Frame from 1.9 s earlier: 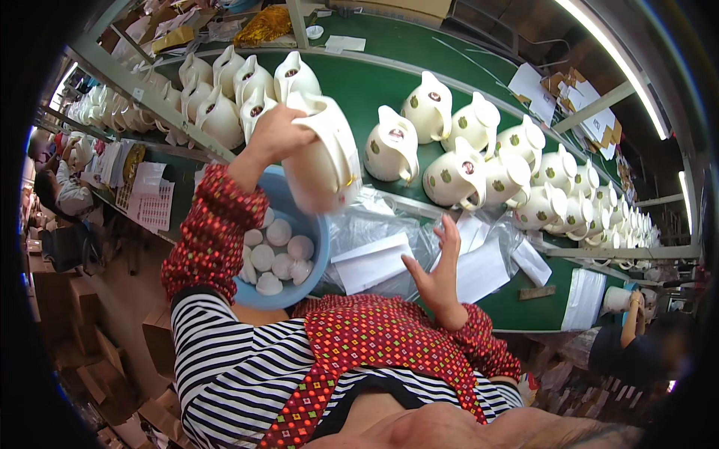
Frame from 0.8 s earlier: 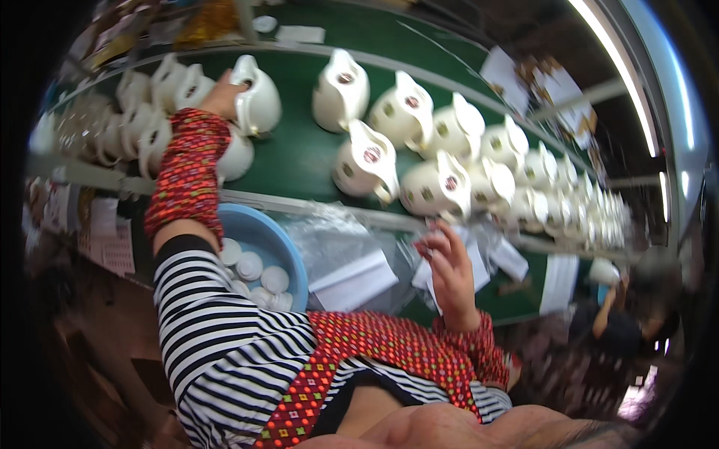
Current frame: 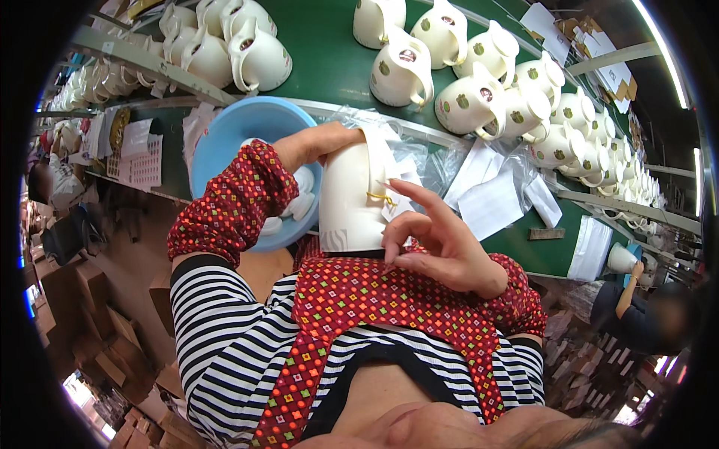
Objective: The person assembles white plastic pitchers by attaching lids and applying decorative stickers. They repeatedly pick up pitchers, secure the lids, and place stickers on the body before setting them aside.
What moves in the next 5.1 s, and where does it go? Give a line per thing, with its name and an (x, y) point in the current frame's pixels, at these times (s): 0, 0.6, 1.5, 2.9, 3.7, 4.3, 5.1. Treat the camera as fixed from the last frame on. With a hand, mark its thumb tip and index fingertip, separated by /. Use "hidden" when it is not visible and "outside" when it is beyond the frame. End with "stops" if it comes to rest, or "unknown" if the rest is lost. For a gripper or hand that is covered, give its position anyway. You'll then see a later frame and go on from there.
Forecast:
white plastic pitcher: (355, 194) (352, 203) (347, 142) (353, 53) stops
white plastic pitcher: (261, 58) (261, 58) (261, 58) (287, 55) (357, 199) (348, 199) (331, 167)
left hand: (371, 133)/(364, 152) (364, 140)/(358, 159) (349, 103)/(342, 105) (277, 50)/(269, 42) (356, 143)/(354, 159) (348, 141)/(350, 156) (315, 120)/(316, 122)
right hand: (400, 258)/(396, 175) (381, 248)/(381, 175) (376, 236)/(418, 147) (414, 159)/(423, 125) (386, 230)/(387, 190) (372, 240)/(375, 187) (362, 240)/(391, 161)

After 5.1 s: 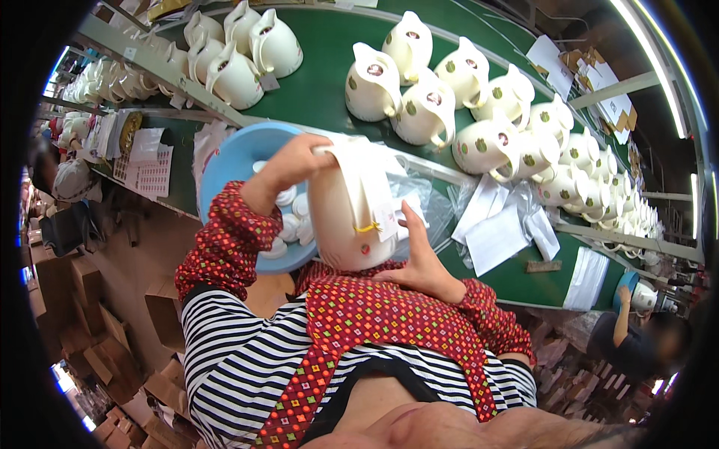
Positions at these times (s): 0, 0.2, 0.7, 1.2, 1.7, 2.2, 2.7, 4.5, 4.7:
white plastic pitcher: (353, 204) (313, 79) (350, 38) (398, 42) stops
folded white backing paper: (389, 225) (389, 225) (389, 225) (389, 225) (426, 239) (387, 232) (407, 230) (321, 307) (305, 316)
folded white backing paper: (481, 207) (481, 207) (481, 207) (481, 207) (481, 207) (488, 198) (458, 235) (321, 308) (305, 317)
sheet of red and green stickers: (497, 240) (497, 240) (497, 240) (497, 240) (497, 240) (497, 240) (497, 240) (479, 211) (425, 199)
left hand: (338, 155)/(338, 156) (311, 69)/(304, 59) (332, 37)/(340, 25) (354, 101)/(352, 76) (391, 246)/(376, 195) (394, 238)/(390, 231) (405, 222)/(411, 217) (305, 294)/(318, 293) (292, 322)/(295, 316)
right hand: (376, 275)/(409, 200) (403, 252)/(431, 203) (460, 246)/(476, 232) (424, 223)/(425, 193) (431, 253)/(447, 246) (455, 214)/(478, 203) (472, 234)/(466, 231) (512, 241)/(495, 217) (473, 241)/(454, 208)

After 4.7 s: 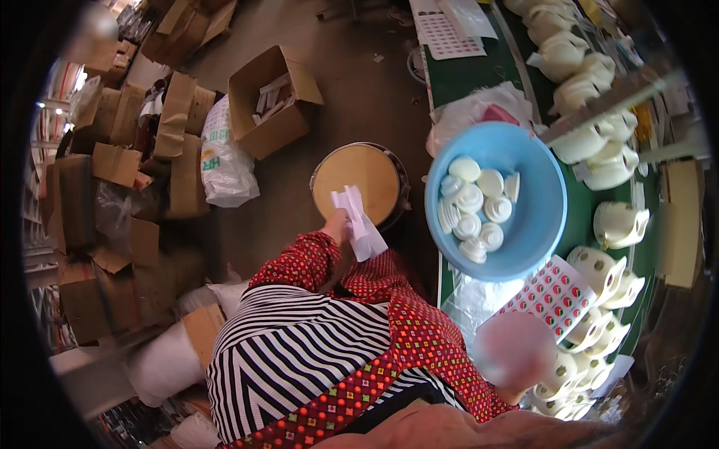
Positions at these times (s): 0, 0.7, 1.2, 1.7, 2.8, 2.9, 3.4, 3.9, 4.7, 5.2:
folded white backing paper: (358, 223) (275, 202) (252, 116) hidden hidden hidden hidden hidden hidden hidden
folded white backing paper: (358, 223) (271, 201) (248, 114) hidden hidden hidden hidden hidden hidden hidden
sheet of red and green stickers: (546, 303) (462, 211) (324, 141) (376, 146) (512, 248) (511, 258) (541, 313) (532, 371) (556, 371) (537, 372)
left hand: (347, 211)/(352, 212) (261, 195)/(265, 199) (245, 116)/(250, 121) (251, 138)/(256, 144) (486, 196)/(513, 179) (496, 212)/(527, 200) (540, 269)/(568, 239) (571, 337)/(614, 313) (520, 359)/(566, 346) (535, 344)/(554, 339)
right hand: (540, 355)/(547, 328) (471, 257)/(478, 221) (315, 147)/(342, 138) (344, 171)/(387, 153) (493, 312)/(514, 304) (518, 351)/(545, 347) (526, 372)/(556, 373) (548, 374)/(555, 357) (554, 398)/(568, 381) (538, 395)/(574, 399)

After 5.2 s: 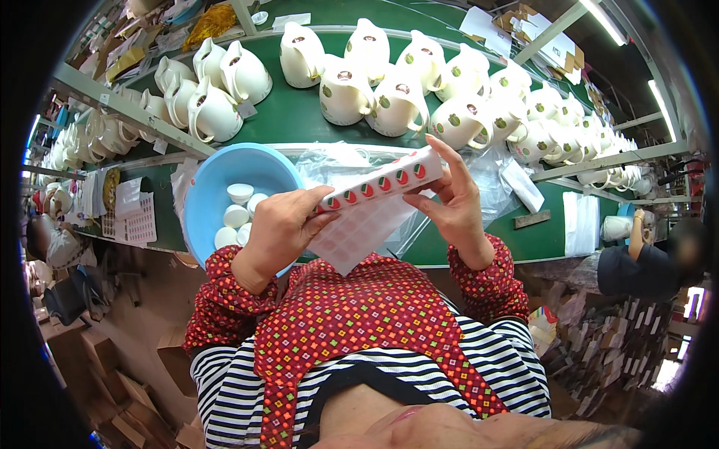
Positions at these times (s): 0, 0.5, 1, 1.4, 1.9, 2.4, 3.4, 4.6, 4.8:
sheet of red and green stickers: (371, 208) (363, 224) (350, 230) (334, 223) (318, 226) (314, 229) (319, 212) (346, 203) (346, 203)
left hand: (333, 217)/(329, 193) (320, 218)/(307, 218) (293, 206)/(294, 204) (279, 195)/(281, 196) (272, 186)/(276, 187) (270, 191)/(272, 197) (285, 180)/(283, 186) (278, 51)/(285, 32) (236, 58)/(245, 46)
right hand: (408, 198)/(426, 138) (404, 191)/(405, 180) (393, 191)/(392, 163) (385, 176)/(384, 160) (373, 179)/(371, 173) (356, 178)/(341, 134) (345, 174)/(341, 113) (412, 179)/(442, 122) (413, 182)/(442, 129)

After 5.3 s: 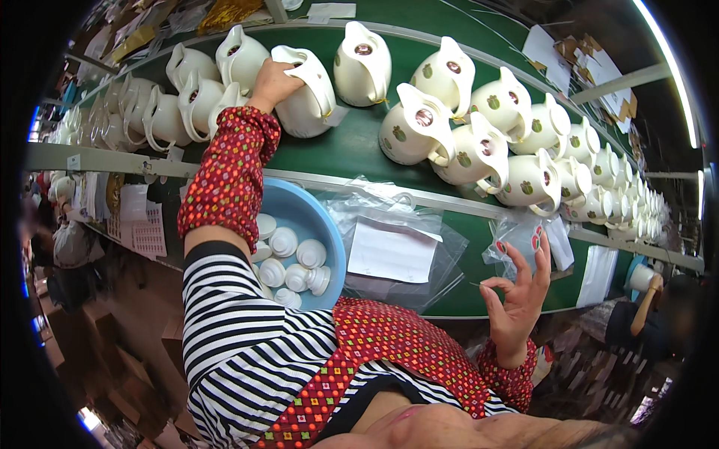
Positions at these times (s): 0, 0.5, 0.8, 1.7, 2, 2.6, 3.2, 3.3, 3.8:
white plastic pitcher: (303, 93) (377, 265) (369, 274) (366, 274) (364, 276) (366, 194) (360, 124) stops
white plastic pitcher: (229, 104) (229, 104) (229, 104) (229, 104) (229, 104) (229, 104) (229, 104) (229, 104) (276, 130)
left hand: (308, 79)/(303, 69) (394, 215)/(391, 224) (390, 224)/(385, 233) (378, 226)/(379, 231) (382, 224)/(381, 233) (366, 167)/(351, 164) (331, 121)/(333, 93) (265, 109)/(276, 89) (267, 125)/(262, 112)
right hand: (485, 288)/(540, 247) (411, 333)/(438, 291) (393, 339)/(388, 325) (382, 332)/(381, 313) (374, 329)/(378, 321) (423, 292)/(497, 260) (433, 270)/(479, 230) (437, 268)/(478, 226) (443, 265)/(492, 215)

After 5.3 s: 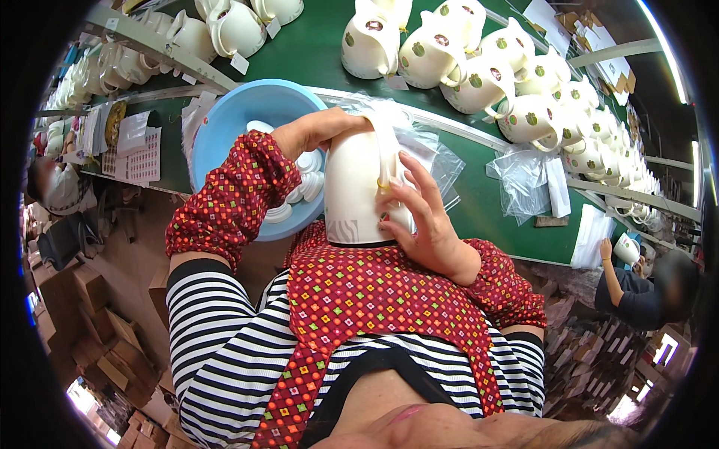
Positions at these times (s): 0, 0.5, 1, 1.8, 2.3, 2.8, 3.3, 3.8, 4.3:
white plastic pitcher: (362, 180) (357, 175) (308, 7) (329, 11) stops
white plastic pitcher: (279, 9) (279, 9) (279, 9) (279, 1) outside (342, 156) (348, 183) (345, 184) (339, 163)
left hand: (373, 126)/(368, 137) (347, 113)/(351, 127) (306, 11)/outside (270, 5)/outside outside (352, 89)/(346, 111) (366, 122)/(355, 143) (356, 126)/(352, 141) (338, 99)/(334, 111)
right hand: (383, 228)/(386, 183) (367, 234)/(420, 136) (397, 193)/(447, 122) (414, 152)/(452, 108) (434, 112)/(462, 79) (377, 251)/(347, 162) (382, 224)/(383, 144) (364, 226)/(360, 154) (351, 236)/(390, 127)

